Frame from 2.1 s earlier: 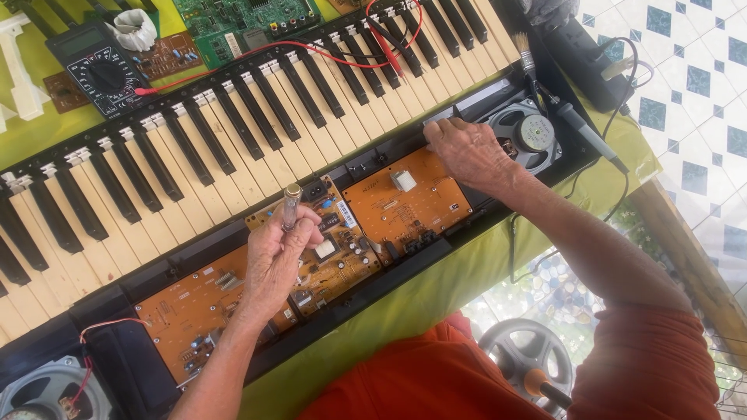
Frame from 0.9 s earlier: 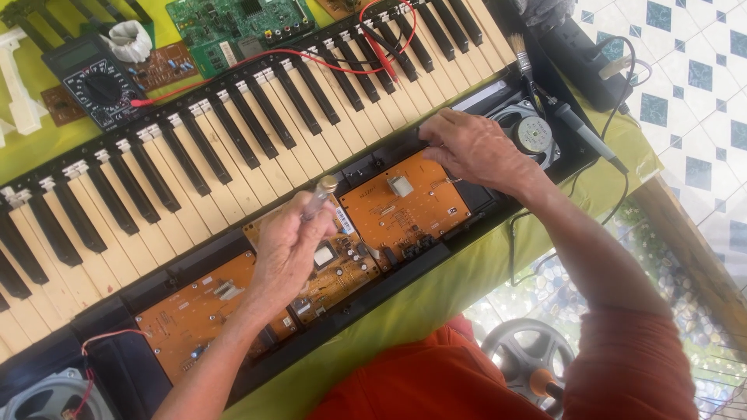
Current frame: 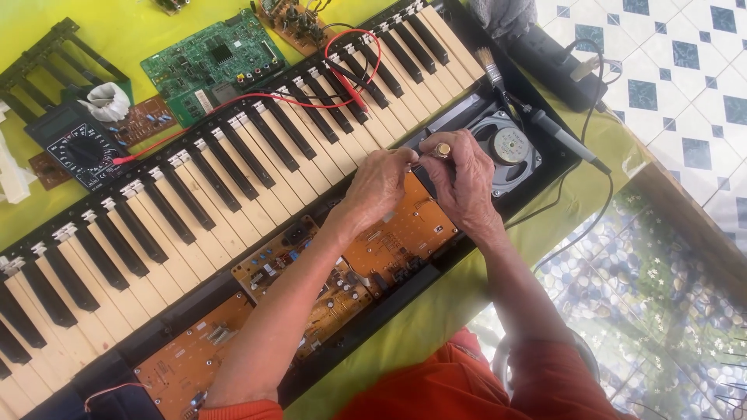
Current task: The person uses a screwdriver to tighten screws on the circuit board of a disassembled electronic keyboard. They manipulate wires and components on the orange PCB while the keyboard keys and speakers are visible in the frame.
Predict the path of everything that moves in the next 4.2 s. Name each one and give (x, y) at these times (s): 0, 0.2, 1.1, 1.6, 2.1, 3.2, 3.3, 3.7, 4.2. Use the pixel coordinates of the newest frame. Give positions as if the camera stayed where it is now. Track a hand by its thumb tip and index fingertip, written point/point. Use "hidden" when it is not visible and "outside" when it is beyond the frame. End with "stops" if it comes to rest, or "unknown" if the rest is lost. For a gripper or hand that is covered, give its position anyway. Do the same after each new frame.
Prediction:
left hand: (404, 171)/(416, 171) (403, 171)/(417, 172) (403, 170)/(414, 168) (408, 169)/(411, 171) (413, 169)/(415, 172) (424, 165)/(426, 162) (423, 165)/(426, 162) (426, 164)/(425, 163) (410, 164)/(415, 164)
right hand: (421, 157)/(425, 142) (420, 160)/(422, 146) (416, 154)/(421, 134) (409, 148)/(420, 126) (416, 142)/(424, 122) (427, 148)/(425, 124) (425, 151)/(424, 136) (415, 151)/(422, 137) (426, 137)/(442, 129)

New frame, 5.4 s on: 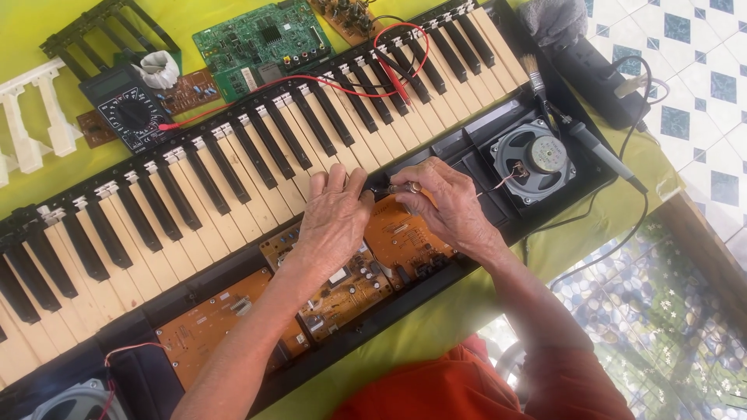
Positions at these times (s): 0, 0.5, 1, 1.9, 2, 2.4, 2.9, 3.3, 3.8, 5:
clear-handled screwdriver with brass cap: (403, 188) (408, 183) (422, 186) (423, 208) (422, 207) (437, 199) (443, 197) (337, 224) (322, 233) (397, 207)
left hand: (363, 210)/(363, 209) (353, 207)/(353, 209) (371, 203)/(370, 195) (403, 217)/(403, 220) (401, 222)/(401, 223) (410, 219)/(409, 212) (414, 231)/(425, 220) (324, 263)/(332, 251) (314, 265)/(315, 251) (376, 229)/(385, 220)
right hand: (395, 195)/(393, 180) (399, 189)/(399, 175) (410, 193)/(414, 175) (396, 213)/(389, 208) (391, 216)/(388, 211) (409, 202)/(408, 199) (510, 147)/(507, 150) (402, 187)/(404, 187) (399, 189)/(404, 187) (402, 222)/(381, 189)

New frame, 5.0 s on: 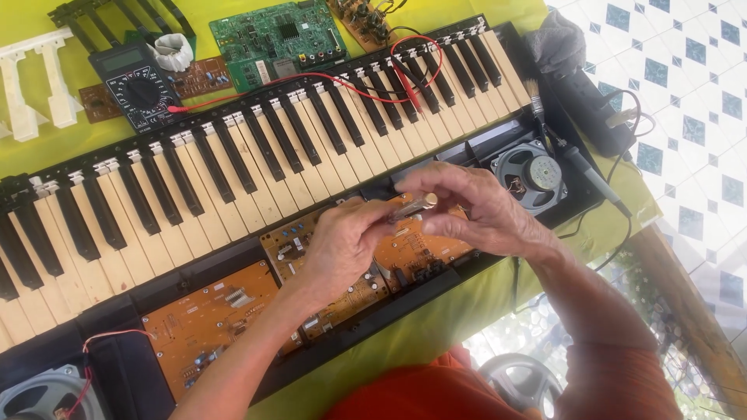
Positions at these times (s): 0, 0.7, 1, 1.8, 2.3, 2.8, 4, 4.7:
clear-handled screwdriver with brass cap: (411, 208) (438, 178) (437, 176) (435, 177) (435, 176) (434, 176) (432, 174) (433, 180)
left hand: (389, 227)/(398, 219) (413, 190)/(419, 190) stops
right hand: (421, 220)/(403, 186) (432, 183)/(433, 167) (430, 182)/(431, 167) (427, 183)/(428, 170) (427, 183)/(429, 170) (425, 182)/(431, 169) (424, 179)/(423, 163) (427, 184)/(422, 168)

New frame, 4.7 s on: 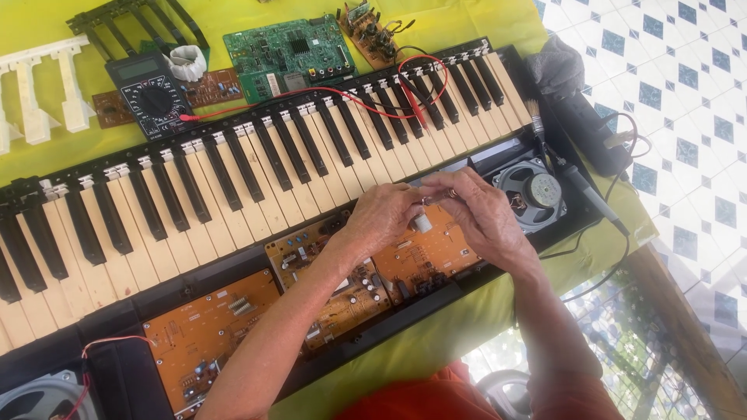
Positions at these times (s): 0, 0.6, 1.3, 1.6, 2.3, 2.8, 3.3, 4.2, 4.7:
clear-handled screwdriver with brass cap: (439, 196) (436, 199) (437, 191) (433, 191) (402, 209) (400, 209) (408, 212) (440, 277) (393, 282)
left hand: (417, 210)/(422, 207) (409, 216)/(413, 210) (318, 264)/(321, 252) (305, 263)/(306, 253) (301, 266)/(300, 261) (304, 268)/(303, 264) (304, 267)/(304, 263) (379, 282)/(385, 274) (367, 292)/(377, 290)
right hand: (433, 200)/(428, 184) (432, 194)/(439, 184) (426, 198)/(426, 184) (415, 193)/(430, 184) (388, 210)/(395, 199) (387, 212)/(393, 200) (397, 212)/(404, 202) (448, 285)/(456, 268) (370, 276)/(363, 273)

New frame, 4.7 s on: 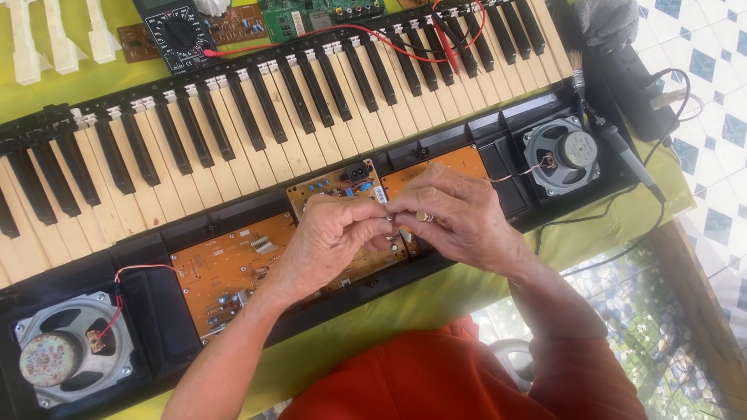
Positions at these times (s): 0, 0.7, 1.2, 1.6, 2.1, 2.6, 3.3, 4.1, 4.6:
clear-handled screwdriver with brass cap: (418, 217) (413, 214) (279, 124) (265, 130) (268, 132) (270, 133) (273, 134) (305, 151) (296, 143)
left hand: (390, 227)/(400, 226) (423, 239)/(424, 221) (311, 163)/(312, 149) (292, 150)/(289, 136) (294, 153)/(291, 137) (294, 153)/(291, 137) (296, 156)/(291, 140) (312, 164)/(314, 157) (300, 162)/(300, 154)
right hand: (395, 211)/(389, 205) (392, 212)/(391, 207) (398, 172)/(396, 175) (380, 176)/(390, 172) (377, 174)/(392, 174) (384, 176)/(391, 173) (387, 170)/(395, 175) (398, 183)/(407, 178) (389, 177)/(393, 178)

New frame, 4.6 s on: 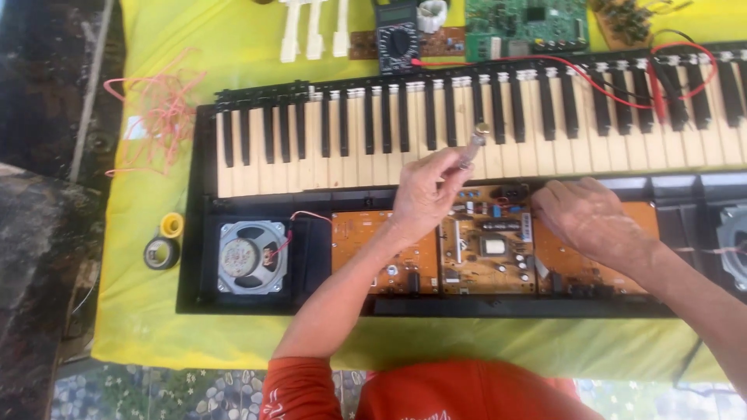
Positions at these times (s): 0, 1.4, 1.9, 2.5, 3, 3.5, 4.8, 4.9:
clear-handled screwdriver with brass cap: (472, 147) (506, 185) (580, 189) (581, 192) (575, 194) (586, 203) hidden hidden
left hand: (467, 164)/(472, 157) (513, 199)/(516, 195) (531, 204)/(530, 204) (510, 210)/(529, 203) (512, 211)/(531, 203) (516, 205)/(540, 195) (510, 215)/(527, 207) (509, 214)/(524, 209)
right hand: (538, 203)/(542, 204) (542, 203)/(543, 184) (565, 193)/(570, 183) (564, 194)/(568, 186) (561, 195)/(567, 186) (573, 204)/(571, 198) (549, 190)/(553, 174) (549, 195)/(546, 183)

